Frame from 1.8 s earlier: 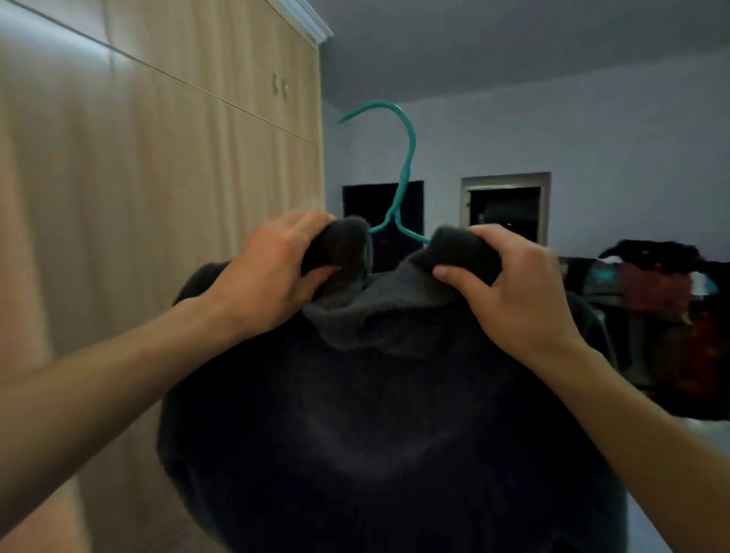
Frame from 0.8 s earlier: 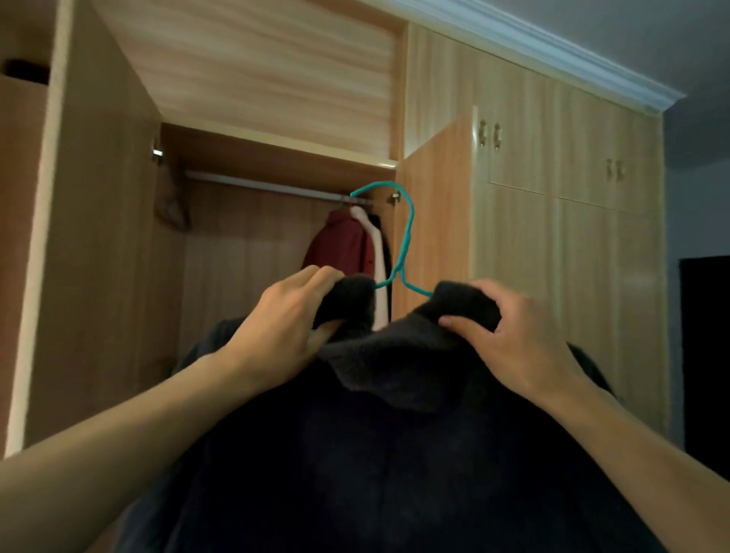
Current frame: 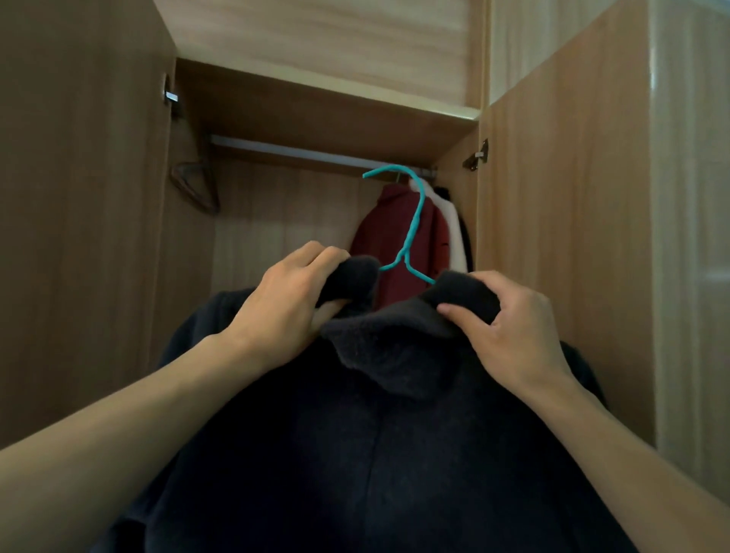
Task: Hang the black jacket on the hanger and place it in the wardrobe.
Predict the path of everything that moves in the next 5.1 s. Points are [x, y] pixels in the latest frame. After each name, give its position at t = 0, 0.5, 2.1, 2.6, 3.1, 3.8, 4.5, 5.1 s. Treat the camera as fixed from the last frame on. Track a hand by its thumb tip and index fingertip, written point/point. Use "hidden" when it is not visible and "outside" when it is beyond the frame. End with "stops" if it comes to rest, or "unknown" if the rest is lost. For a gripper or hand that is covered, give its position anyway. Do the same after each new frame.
black jacket: [388, 445] [373, 322] [363, 233] [376, 241] [376, 249] [410, 255] [388, 284] [385, 317]
teal clothes hanger: [405, 252] [381, 219] [361, 183] [373, 194] [366, 201] [389, 203] [376, 207] hidden
left hand: [346, 301]/[351, 261] [343, 250]/[346, 226] [345, 189]/[349, 178] [357, 204]/[361, 198] [368, 211]/[363, 192] [405, 224]/[388, 201] [358, 248]/[349, 237] [372, 305]/[358, 288]
right hand: [438, 305]/[450, 281] [403, 247]/[413, 232] [375, 190]/[380, 181] [389, 199]/[391, 191] [370, 210]/[380, 188] [400, 219]/[401, 191] [363, 254]/[365, 227] [366, 315]/[368, 287]

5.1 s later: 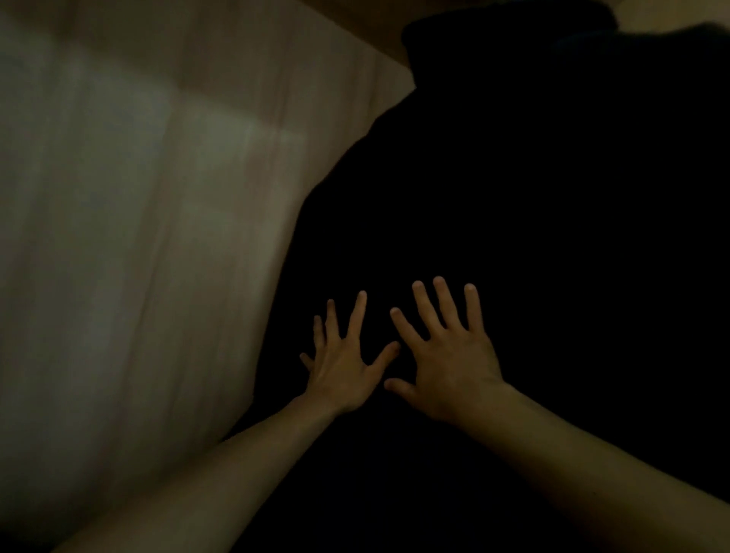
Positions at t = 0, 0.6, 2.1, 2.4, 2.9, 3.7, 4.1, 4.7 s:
left hand: [399, 345]/[361, 292] [376, 404]/[359, 348] [261, 542]/[255, 507] outside/[229, 541] outside/[242, 536] unknown
right hand: [382, 373]/[395, 295] [376, 399]/[390, 324] outside/[330, 488] outside/[311, 533] outside unknown

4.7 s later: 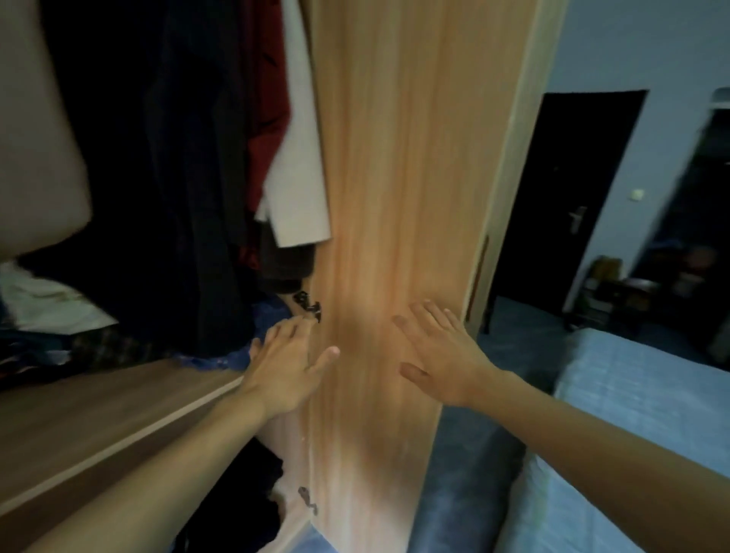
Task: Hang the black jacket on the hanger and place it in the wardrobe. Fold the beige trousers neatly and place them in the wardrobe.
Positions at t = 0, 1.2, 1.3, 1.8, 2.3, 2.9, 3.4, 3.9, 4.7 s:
left hand: [336, 345]/[314, 316] outside outside outside outside outside outside outside outside
right hand: [398, 364]/[396, 311] outside outside outside outside outside outside outside outside

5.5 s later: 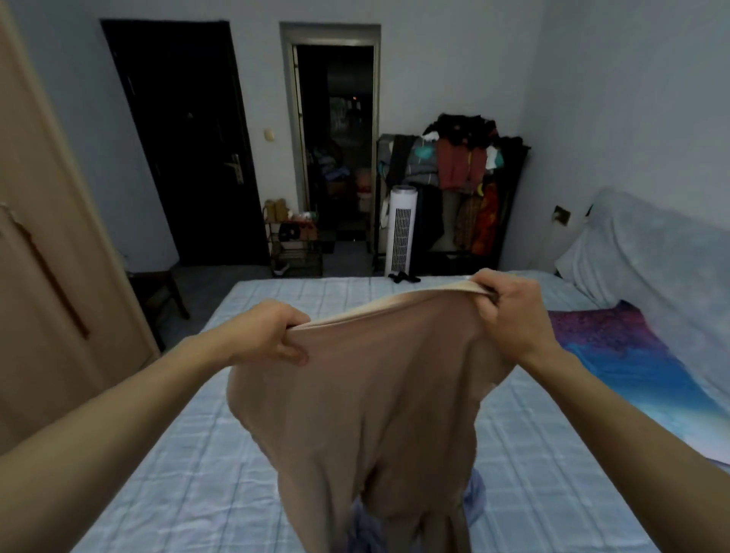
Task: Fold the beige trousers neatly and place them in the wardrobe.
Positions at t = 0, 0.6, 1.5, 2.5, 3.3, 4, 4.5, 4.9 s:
beige garment: [376, 410] [384, 397] [191, 439] [214, 514] [212, 500] [223, 502] [221, 500] [178, 476]
left hand: [306, 361]/[299, 351] [224, 263]/[194, 269] [83, 286]/[72, 302] [221, 372]/[215, 383] [170, 426]/[160, 369] [180, 461]/[186, 415] [157, 450]/[161, 423] [135, 334]/[104, 336]
right hand: [475, 291]/[465, 293] [516, 247]/[514, 255] [317, 297]/[316, 315] [230, 347]/[217, 368] [241, 352]/[223, 343] [273, 352]/[244, 340] [293, 351]/[264, 340] [309, 312]/[292, 303]

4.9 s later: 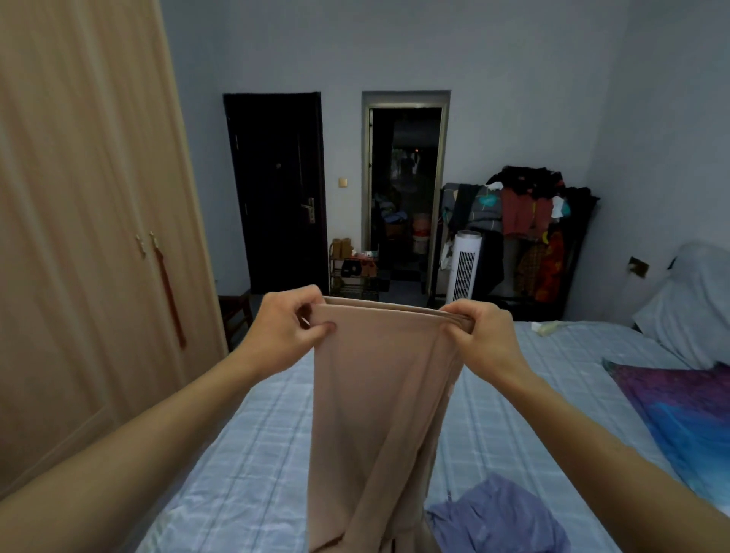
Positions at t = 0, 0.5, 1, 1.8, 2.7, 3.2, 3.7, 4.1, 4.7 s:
beige garment: [374, 428] [370, 313] [373, 316] [340, 446] [319, 450] [338, 451] [341, 511] [341, 511] [337, 526]
left hand: [331, 326]/[322, 323] [336, 159]/[331, 158] [328, 156]/[321, 162] [300, 337]/[300, 335] [298, 355]/[297, 353] [321, 364]/[321, 364] [331, 443]/[327, 437] [316, 526]/[315, 517] outside
right hand: [447, 324]/[436, 316] [478, 181]/[472, 176] [475, 185]/[480, 178] [416, 351]/[415, 344] [374, 367]/[373, 362] [377, 371]/[375, 366] [380, 439]/[385, 433] [376, 524]/[382, 518] outside

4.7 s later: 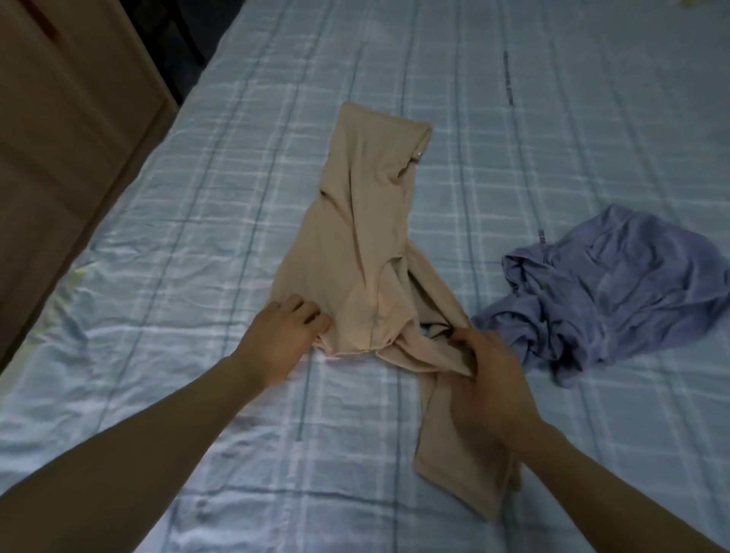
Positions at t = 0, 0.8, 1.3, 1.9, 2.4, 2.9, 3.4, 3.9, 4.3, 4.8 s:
beige garment: [359, 279] [323, 348] [332, 368] [345, 381] [395, 401] [374, 361] [293, 286] [304, 204] [331, 209] [329, 244]
left hand: [293, 346]/[313, 332] [253, 495]/[262, 453] [507, 514]/[492, 456] [590, 475]/[589, 467] outside [548, 351]/[604, 322] [343, 133]/[351, 130] [331, 81]/[350, 61] [323, 114]/[320, 108] [332, 168]/[332, 160]
right hand: [462, 371]/[451, 339] [508, 453]/[524, 438] [561, 474]/[578, 481] outside outside/[717, 438] [657, 372]/[635, 291] [345, 188]/[359, 142] [320, 122]/[325, 106] [352, 137]/[369, 146] [340, 187]/[345, 171]

